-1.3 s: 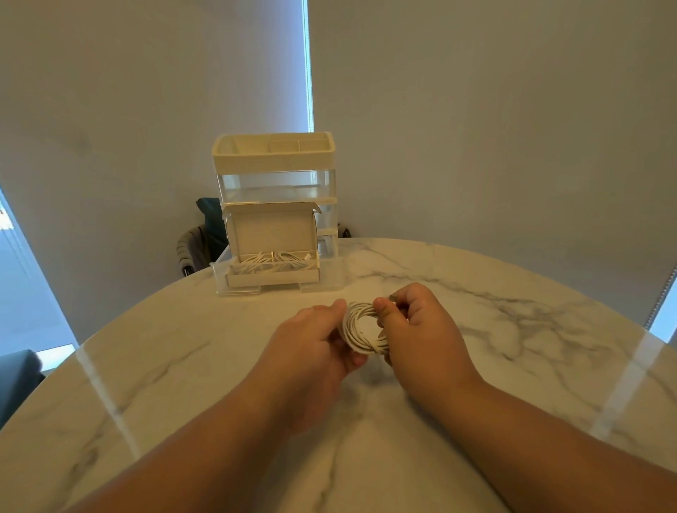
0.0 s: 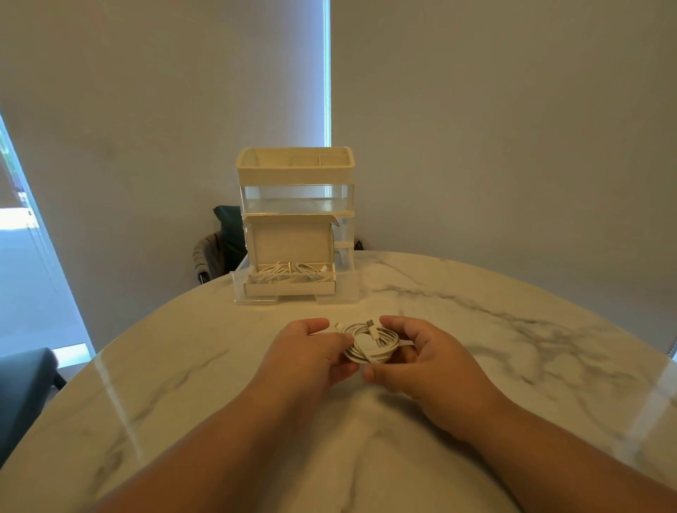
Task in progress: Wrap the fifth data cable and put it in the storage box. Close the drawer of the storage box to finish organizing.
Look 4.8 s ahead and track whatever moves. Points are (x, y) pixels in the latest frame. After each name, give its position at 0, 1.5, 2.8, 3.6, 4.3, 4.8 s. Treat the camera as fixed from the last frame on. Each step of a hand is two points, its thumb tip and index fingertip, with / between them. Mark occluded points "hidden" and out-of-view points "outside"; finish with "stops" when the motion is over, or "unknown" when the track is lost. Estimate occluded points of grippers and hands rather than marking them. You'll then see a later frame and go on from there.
coiled white data cable: (370, 342) (287, 266) hidden hidden (306, 269) (300, 266)
left hand: (351, 338)/(335, 324) (259, 293)/(258, 281) (257, 296)/(256, 284) (296, 268)/(297, 273) (299, 263)/(297, 271) (254, 228)/(239, 206)
right hand: (366, 380)/(378, 325) (292, 270)/(287, 264) (253, 258)/(278, 264) (279, 231)/(290, 244) (307, 256)/(302, 251) (337, 221)/(345, 197)

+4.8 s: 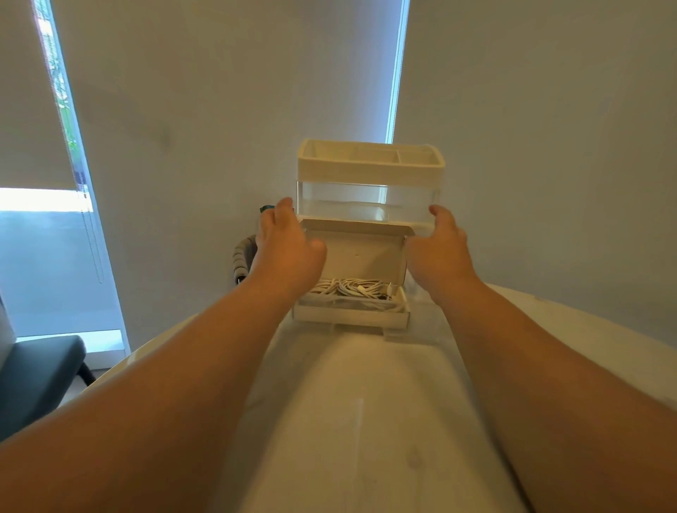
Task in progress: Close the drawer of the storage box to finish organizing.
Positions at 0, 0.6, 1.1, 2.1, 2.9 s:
small cardboard box with hinged lid: (352, 269) (351, 282) (351, 292) (355, 301) (363, 305)
left hand: (311, 235)/(295, 206) (305, 246)/(312, 246) (327, 266)/(321, 256) (323, 287)/(320, 286) (356, 282)/(341, 285)
right hand: (417, 236)/(429, 206) (403, 260)/(396, 253) (385, 284)/(386, 279) (385, 294)/(391, 291) (374, 284)/(385, 295)

